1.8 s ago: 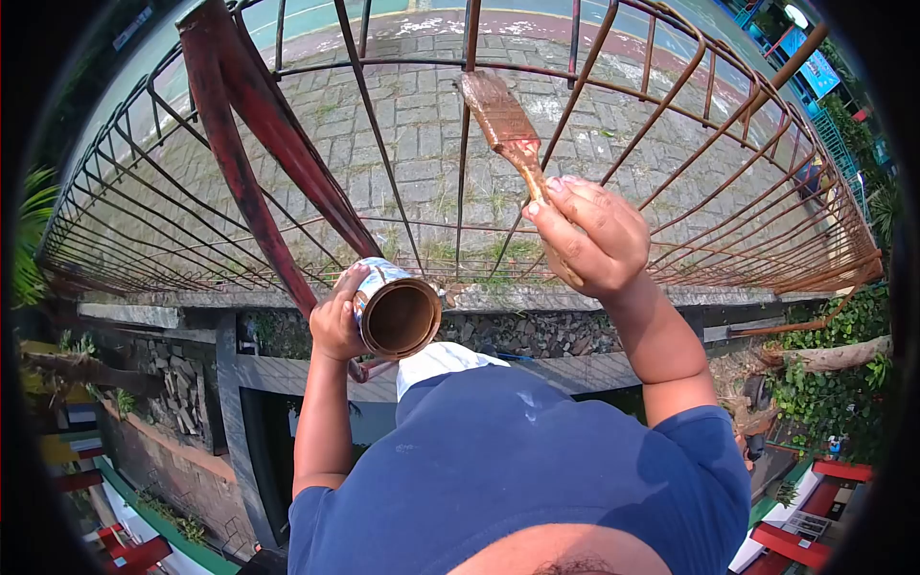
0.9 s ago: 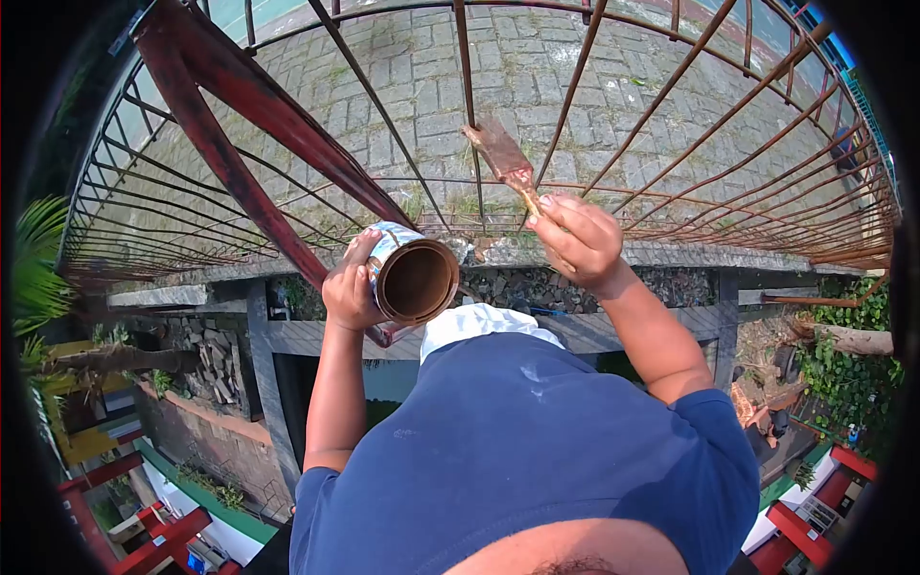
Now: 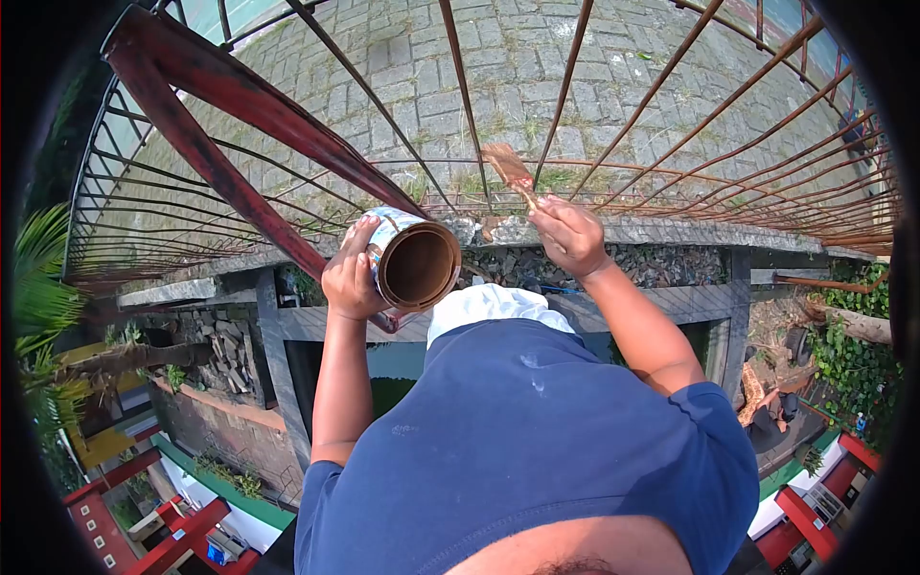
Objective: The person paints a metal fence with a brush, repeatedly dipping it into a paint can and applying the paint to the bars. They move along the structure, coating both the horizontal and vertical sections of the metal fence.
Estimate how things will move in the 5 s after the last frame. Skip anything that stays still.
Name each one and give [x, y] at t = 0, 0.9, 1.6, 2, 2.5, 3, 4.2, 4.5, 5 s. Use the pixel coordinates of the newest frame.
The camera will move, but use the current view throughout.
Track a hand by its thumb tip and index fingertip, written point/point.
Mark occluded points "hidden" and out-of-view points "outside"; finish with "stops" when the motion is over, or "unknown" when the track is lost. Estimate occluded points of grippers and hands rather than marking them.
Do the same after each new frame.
open paint can: [411, 259] [414, 260] [417, 258] [416, 259] [414, 260] [412, 260] [404, 275] [432, 245] [446, 261]
wooden-handled paintbrush: [522, 185] [549, 184] [536, 193] [604, 201] [587, 217] [711, 217] [490, 28] [486, 26] outside
left hand: [396, 260]/[361, 247] [403, 261]/[364, 246] [403, 264]/[366, 247] [415, 275]/[367, 247] [422, 278]/[367, 250] [406, 270]/[363, 245] [421, 303]/[346, 244] [439, 308]/[400, 193] [445, 312]/[415, 202]
right hand: [537, 223]/[530, 217] [542, 193]/[547, 185] [521, 222]/[520, 212] [604, 214]/[615, 211] [589, 235]/[595, 226] [715, 235]/[730, 235] [512, 67]/[530, 49] [522, 86]/[515, 66] outside

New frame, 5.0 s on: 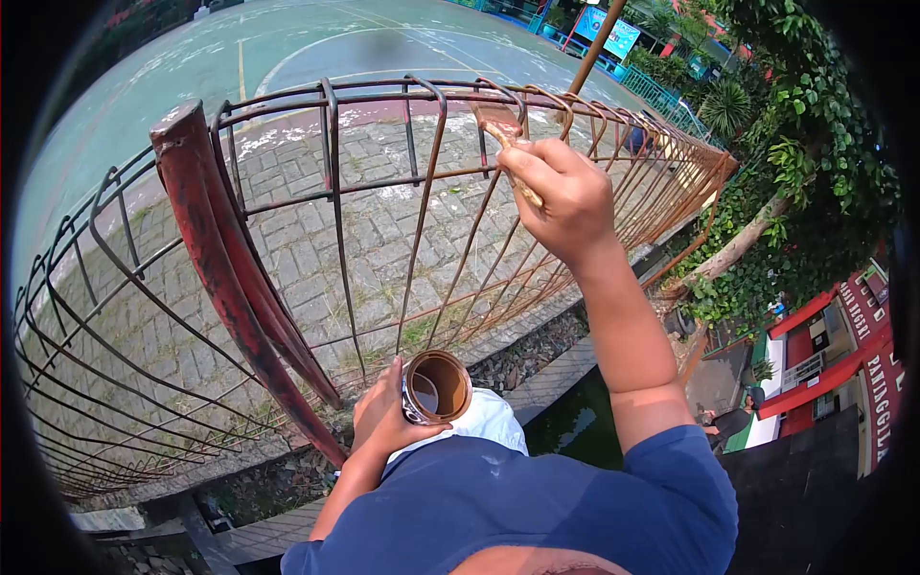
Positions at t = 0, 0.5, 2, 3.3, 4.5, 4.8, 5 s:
wooden-handled paintbrush: [507, 144] [488, 155] [473, 125] [545, 32] [614, 121] [566, 160] [546, 191]
right hand: [517, 175]/[505, 159] [499, 166]/[495, 150] [481, 150]/[471, 143] outside/[549, 5] [655, 117]/[651, 115] [585, 187]/[593, 178] [559, 211]/[568, 200]

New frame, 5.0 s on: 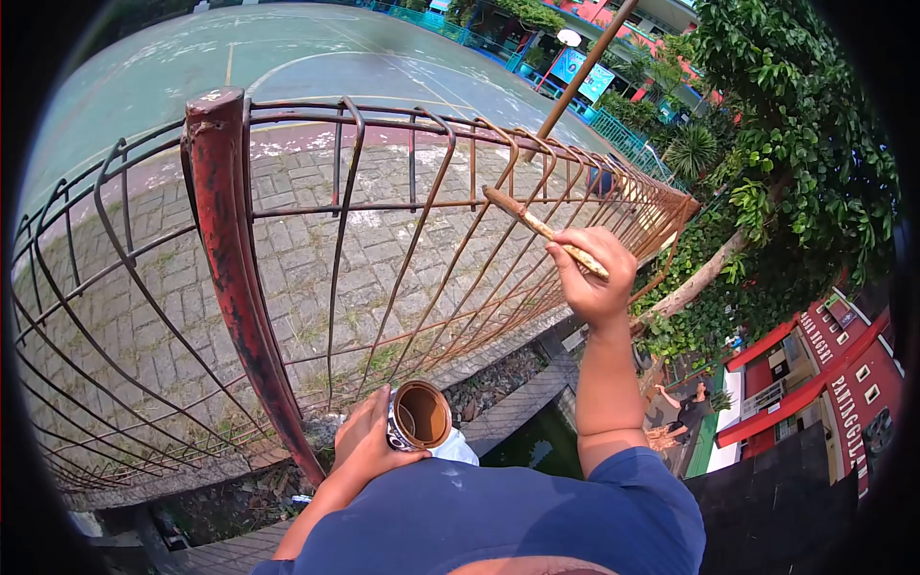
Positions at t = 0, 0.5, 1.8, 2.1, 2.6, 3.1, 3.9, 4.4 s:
wooden-handled paintbrush: [539, 227] [572, 179] [620, 169] [603, 176] [593, 176] [593, 168] [527, 97] [509, 97]
right hand: [548, 245]/[558, 236] [593, 195]/[603, 189] [647, 183]/[648, 179] [622, 182]/[622, 181] [601, 188]/[605, 184] [612, 173]/[612, 172] [542, 72]/[541, 77] [512, 79]/[523, 79]

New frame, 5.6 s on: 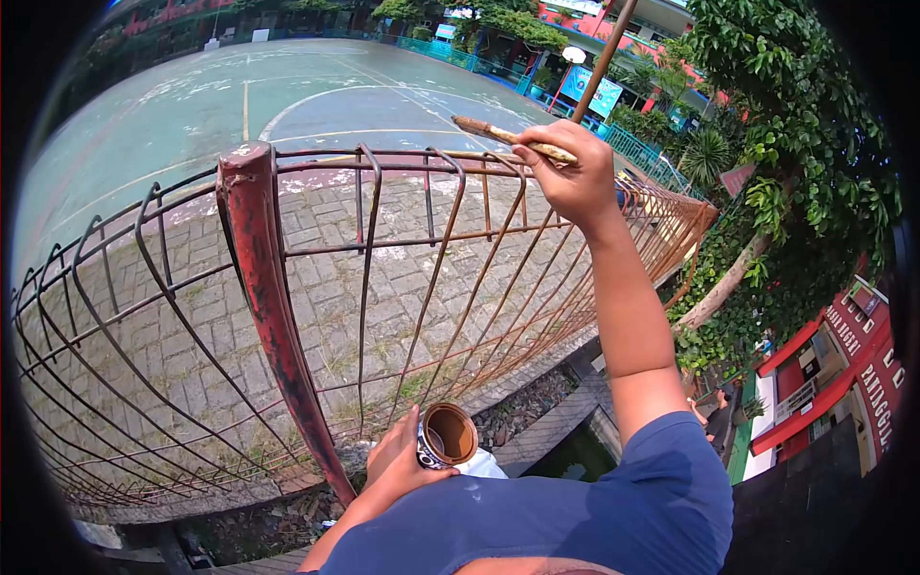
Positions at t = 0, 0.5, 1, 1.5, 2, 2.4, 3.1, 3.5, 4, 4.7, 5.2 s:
open paint can: [446, 437] [446, 438] [441, 436] [439, 435] [438, 434] [441, 434] [446, 442] [440, 434] [438, 430] [433, 426] [460, 396]
wooden-handled paintbrush: [512, 139] [541, 127] [625, 267] [579, 386] [543, 389] [593, 314] [577, 218] [573, 212] [597, 325] [561, 400] [623, 301]
left hand: [460, 474]/[409, 405] [456, 476]/[406, 406] [452, 473]/[402, 404] [450, 469]/[400, 398] [451, 466]/[383, 400] [452, 469]/[394, 399] [449, 473]/[411, 406] [449, 468]/[408, 409] [448, 463]/[400, 404] [445, 461]/[388, 397] [489, 420]/[405, 387]
right hand: [516, 151]/[520, 142] [550, 108]/[555, 112] [646, 285]/[650, 280] [582, 392]/[587, 386] [546, 397]/[550, 389] [598, 332]/[601, 322] [590, 224]/[575, 216] [584, 216]/[573, 207] [600, 343]/[608, 335] [566, 405]/[566, 399] [629, 312]/[633, 303]

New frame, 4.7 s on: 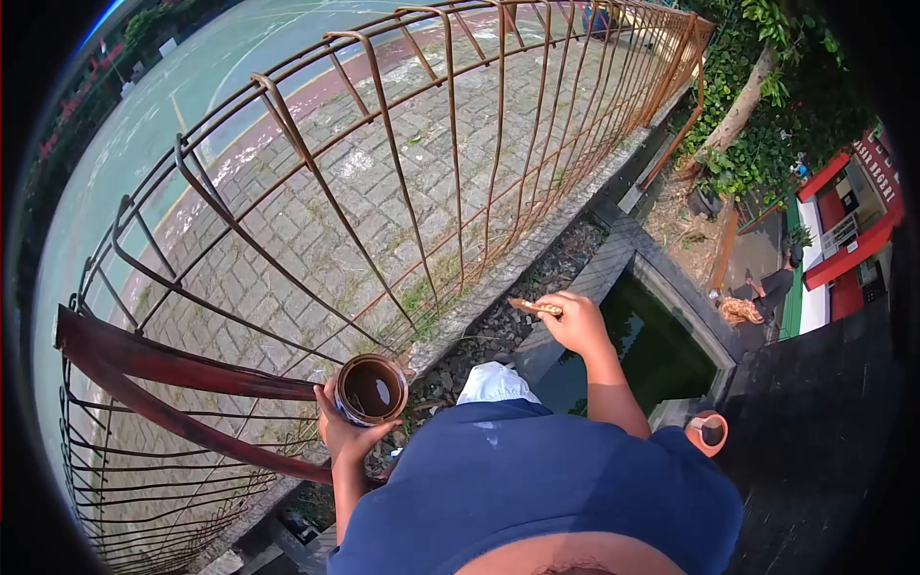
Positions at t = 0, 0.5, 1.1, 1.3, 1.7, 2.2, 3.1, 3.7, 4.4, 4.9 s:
open paint can: [369, 391] [393, 346] [430, 330] [435, 322] [432, 321] [432, 324] [456, 324] [453, 329] [475, 321] [478, 311]
wooden-handled paintbrush: [535, 308] [579, 157] [543, 27] [545, 19] [544, 23] [543, 20] [530, 20] [634, 54] [610, 54] [578, 80]
left hand: [400, 422]/[307, 382] [434, 366]/[326, 359] [472, 344]/[370, 348] [471, 341]/[373, 334] [470, 344]/[373, 327] [472, 343]/[375, 326] [491, 350]/[402, 324] [492, 346]/[395, 334] [509, 343]/[418, 330] [510, 336]/[416, 314]
right hand: [543, 314]/[542, 304] [594, 170]/[597, 157] [552, 31]/[545, 21] [556, 25]/[543, 16] [560, 33]/[547, 23] [554, 23]/[548, 13] [545, 35]/[531, 29] [651, 61]/[653, 54] [631, 62]/[632, 58] [597, 84]/[595, 84]

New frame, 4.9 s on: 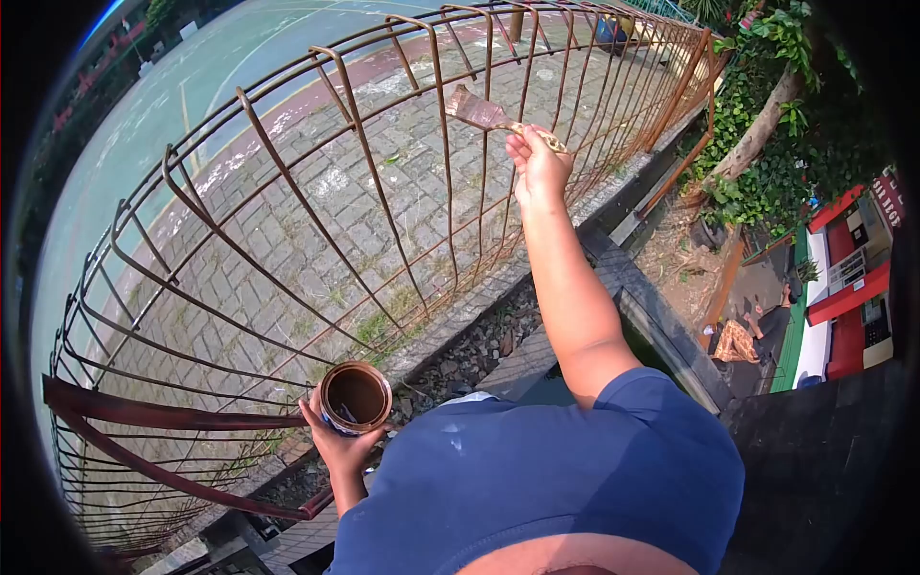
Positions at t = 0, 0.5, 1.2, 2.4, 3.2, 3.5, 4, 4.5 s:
open paint can: [354, 400] [356, 408] [361, 400] [293, 398] [285, 413] [286, 415] stops
wooden-handled paintbrush: [503, 122] [478, 116] [528, 160] [313, 392] [295, 416] [303, 429] [335, 408] [352, 391]
left hand: [385, 427]/[292, 398] [392, 431]/[294, 411] [397, 426]/[298, 405] [324, 404]/[238, 427] [317, 420]/[238, 439] [324, 427]/[239, 438] [328, 428]/[243, 426] [330, 438]/[258, 423]
right hand: [528, 127]/[528, 126] [498, 152]/[484, 137] [551, 179]/[556, 168] [324, 399]/[333, 381] [287, 427]/[294, 410] [315, 438]/[306, 426] [357, 414]/[349, 405] [367, 390]/[367, 378]

